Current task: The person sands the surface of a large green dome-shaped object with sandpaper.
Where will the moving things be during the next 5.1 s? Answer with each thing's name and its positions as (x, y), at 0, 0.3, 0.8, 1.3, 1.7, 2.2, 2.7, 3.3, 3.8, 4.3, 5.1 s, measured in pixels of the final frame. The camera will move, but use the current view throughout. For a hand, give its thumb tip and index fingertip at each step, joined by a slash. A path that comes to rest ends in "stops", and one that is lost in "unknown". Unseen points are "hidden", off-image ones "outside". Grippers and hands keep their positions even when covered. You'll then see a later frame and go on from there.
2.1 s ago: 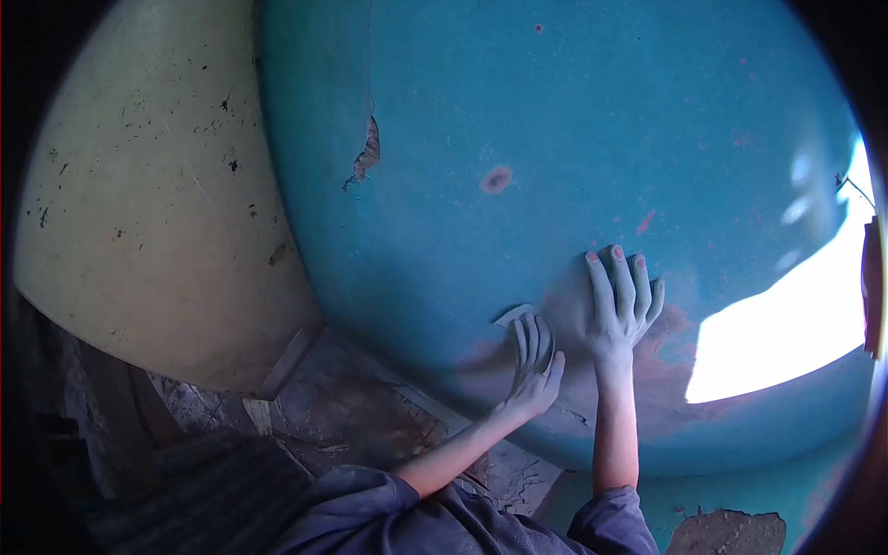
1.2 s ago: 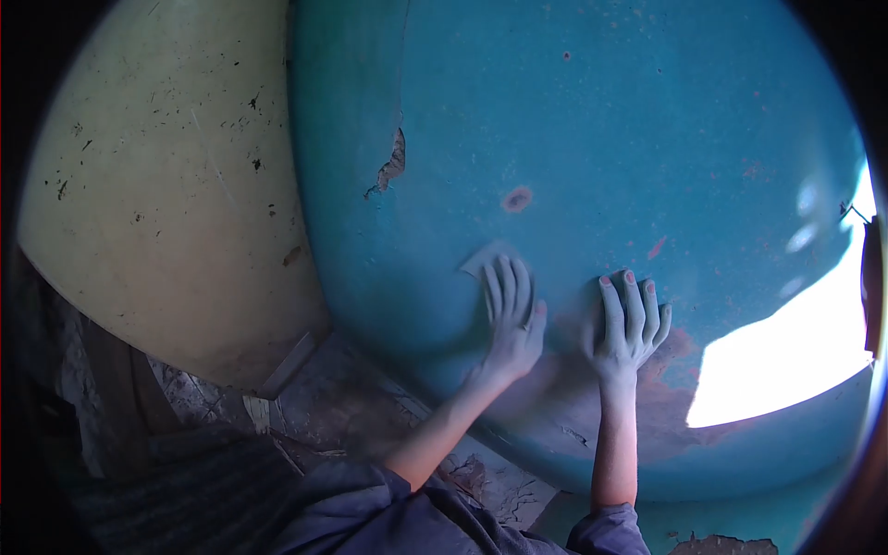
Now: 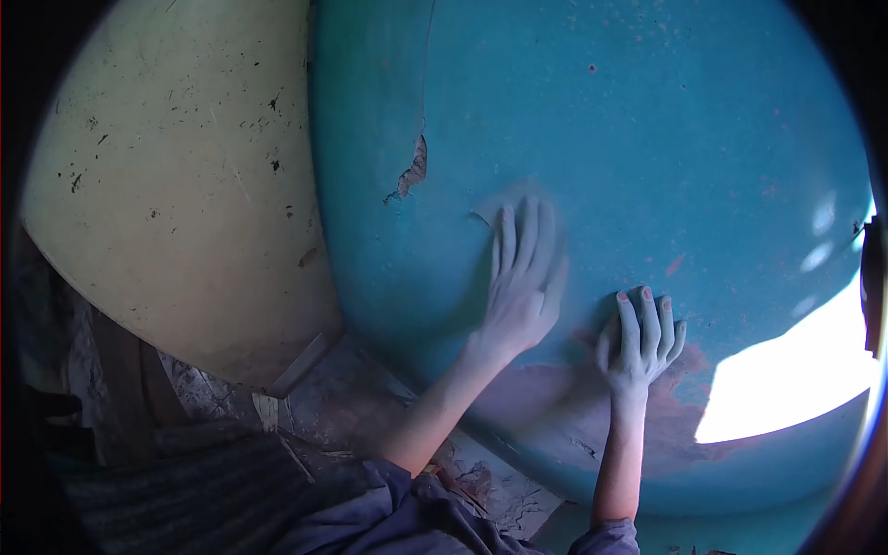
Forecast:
sheet of sandpaper: (513, 219) (531, 278) (515, 272) (560, 228) (545, 241) (567, 267) (569, 241) (529, 260) (545, 253) (541, 265) (506, 297)
left hand: (561, 268)/(543, 211) (564, 320)/(555, 268) (551, 314)/(542, 263) (534, 297)/(574, 220) (491, 273)/(560, 239) (482, 182)/(511, 141) (491, 201)/(518, 154) (481, 207)/(509, 170) (472, 204)/(490, 156) (475, 211)/(492, 158) (484, 243)/(506, 198)

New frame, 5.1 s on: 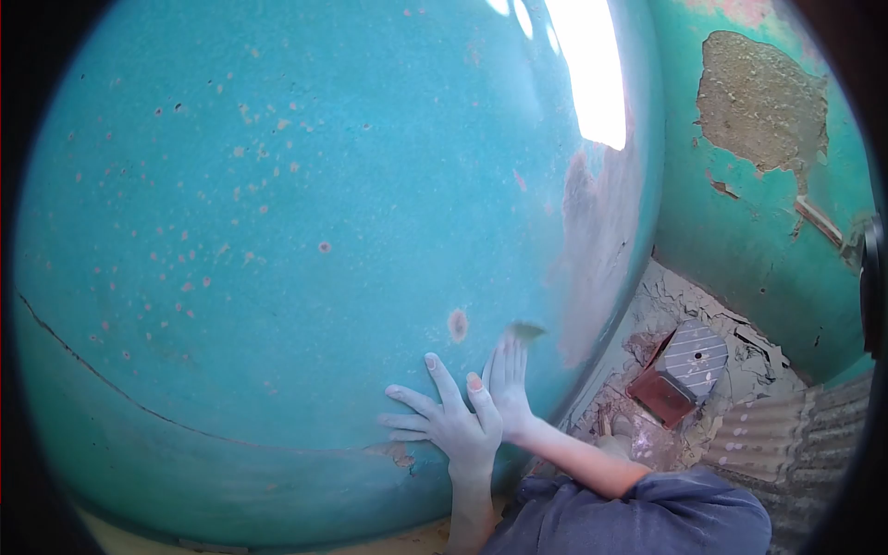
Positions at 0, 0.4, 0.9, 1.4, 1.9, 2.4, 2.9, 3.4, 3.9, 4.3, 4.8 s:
sheet of sandpaper: (513, 354) (552, 230) (564, 158) (556, 171) (530, 181) (519, 188) (482, 296) (494, 327) (438, 285) (380, 204) (280, 31)
left hand: (473, 382)/(423, 359) (470, 384)/(428, 358) (475, 365)/(427, 346) (527, 306)/(469, 305) (535, 314)/(489, 312) (491, 342)/(436, 343) (491, 385)/(449, 367) (488, 406)/(441, 389) (265, 316)/(195, 256) (259, 291)/(190, 240) (347, 313)/(269, 285)
right hand: (474, 387)/(502, 339) (501, 276)/(540, 218) (523, 203)/(563, 146) (539, 221)/(548, 151) (539, 240)/(514, 183) (526, 249)/(502, 188) (483, 347)/(450, 300) (485, 371)/(467, 325) (446, 341)/(395, 310) (401, 254)/(331, 219) (293, 168)/(201, 91)

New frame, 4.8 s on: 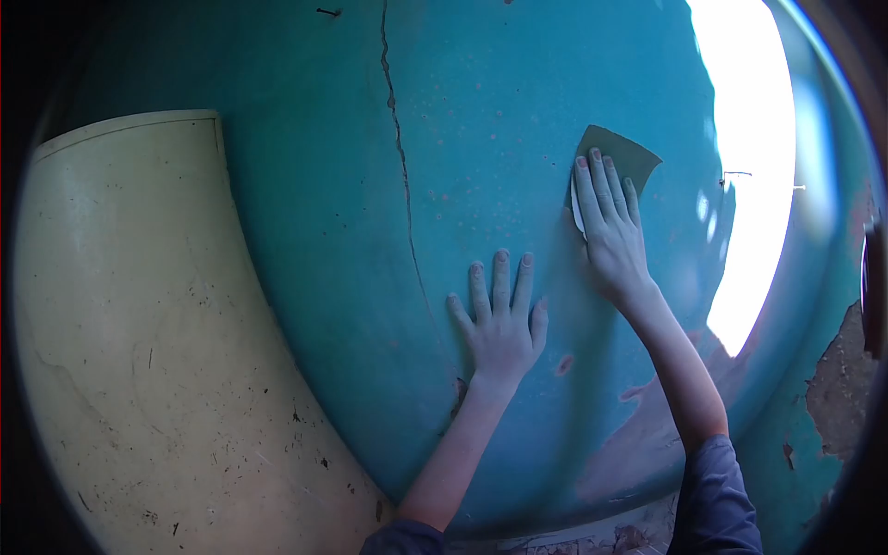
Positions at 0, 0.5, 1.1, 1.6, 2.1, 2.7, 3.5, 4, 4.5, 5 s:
sheet of sandpaper: (609, 176) (515, 216) (530, 202) (532, 211) (535, 120) (477, 111) (556, 86) (583, 147) (600, 128) (642, 99)
left hand: (538, 303)/(522, 261) (554, 367)/(534, 336) (553, 374)/(534, 343) (519, 330)/(500, 288) (481, 215)/(467, 162) (465, 222)/(454, 185) (452, 207)/(425, 158) (492, 140)/(457, 89) (513, 150)/(505, 100) unknown
right hand: (574, 230)/(570, 172) (526, 264)/(482, 227) (538, 252)/(505, 202) (554, 247)/(510, 204) (537, 149)/(522, 92) (482, 161)/(450, 116) (550, 131)/(531, 72) (594, 189)/(569, 133) (586, 172)/(574, 115) (618, 140)/(614, 84)

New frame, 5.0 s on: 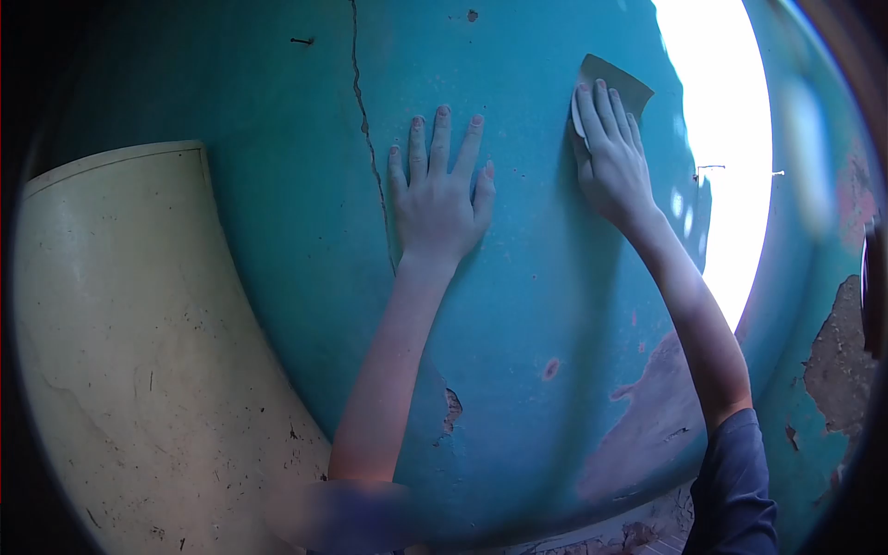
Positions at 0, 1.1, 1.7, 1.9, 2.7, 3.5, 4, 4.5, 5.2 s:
sheet of sandpaper: (606, 104) (625, 154) (623, 213) (635, 242) (697, 242) (688, 309) (665, 317) (609, 356) (565, 389)
right hand: (586, 146)/(578, 92) (620, 196)/(605, 148) (621, 262)/(595, 231) (634, 274)/(618, 243) (693, 266)/(688, 236) (690, 336)/(680, 297) (651, 351)/(656, 304) (590, 385)/(602, 340) (539, 407)/(552, 374)

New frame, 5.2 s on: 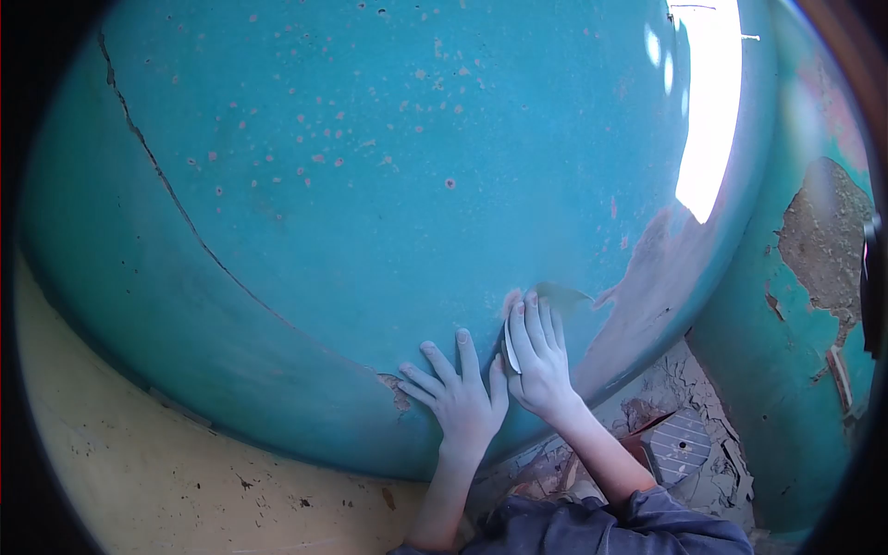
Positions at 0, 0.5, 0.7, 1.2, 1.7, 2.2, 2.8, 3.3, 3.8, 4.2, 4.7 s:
sheet of sandpaper: (537, 322) (543, 307) (535, 331) (537, 327) (541, 337) (541, 326) (553, 302) (565, 287) (584, 261) (576, 260) (562, 284)
right hand: (508, 353)/(514, 307) (513, 343)/(511, 296) (499, 359)/(509, 314) (502, 355)/(510, 312) (506, 359)/(517, 319) (514, 354)/(523, 310) (527, 337)/(531, 286) (517, 312)/(549, 269) (527, 284)/(571, 241) (513, 292)/(566, 240) (514, 329)/(557, 261)

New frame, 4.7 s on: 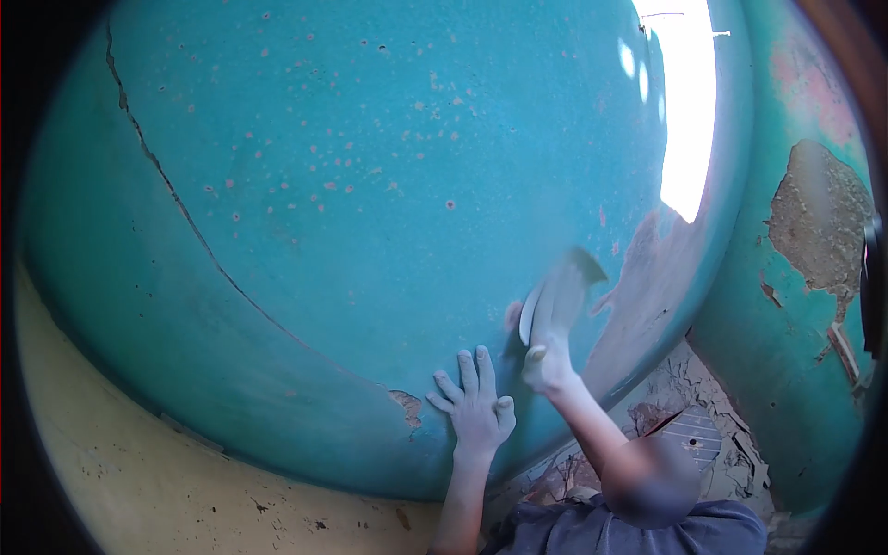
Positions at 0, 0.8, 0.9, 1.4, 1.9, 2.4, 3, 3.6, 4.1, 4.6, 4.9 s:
sheet of sandpaper: (559, 293) (562, 285) (563, 286) (557, 311) (542, 335) (543, 352) (591, 306) (619, 226) (617, 247) (622, 246) (564, 324)
left hand: (504, 392)/(472, 352) (494, 413)/(473, 367) (494, 415)/(474, 368) (500, 408)/(462, 365) (483, 383)/(436, 349) unknown
right hand: (517, 338)/(553, 272) (523, 303)/(582, 245) (517, 308)/(578, 246) (496, 352)/(553, 280) (489, 366)/(541, 309) (498, 374)/(546, 325) (546, 323)/(594, 280) (563, 242)/(622, 204) (571, 263)/(629, 235) (570, 264)/(622, 228) (520, 352)/(563, 305)

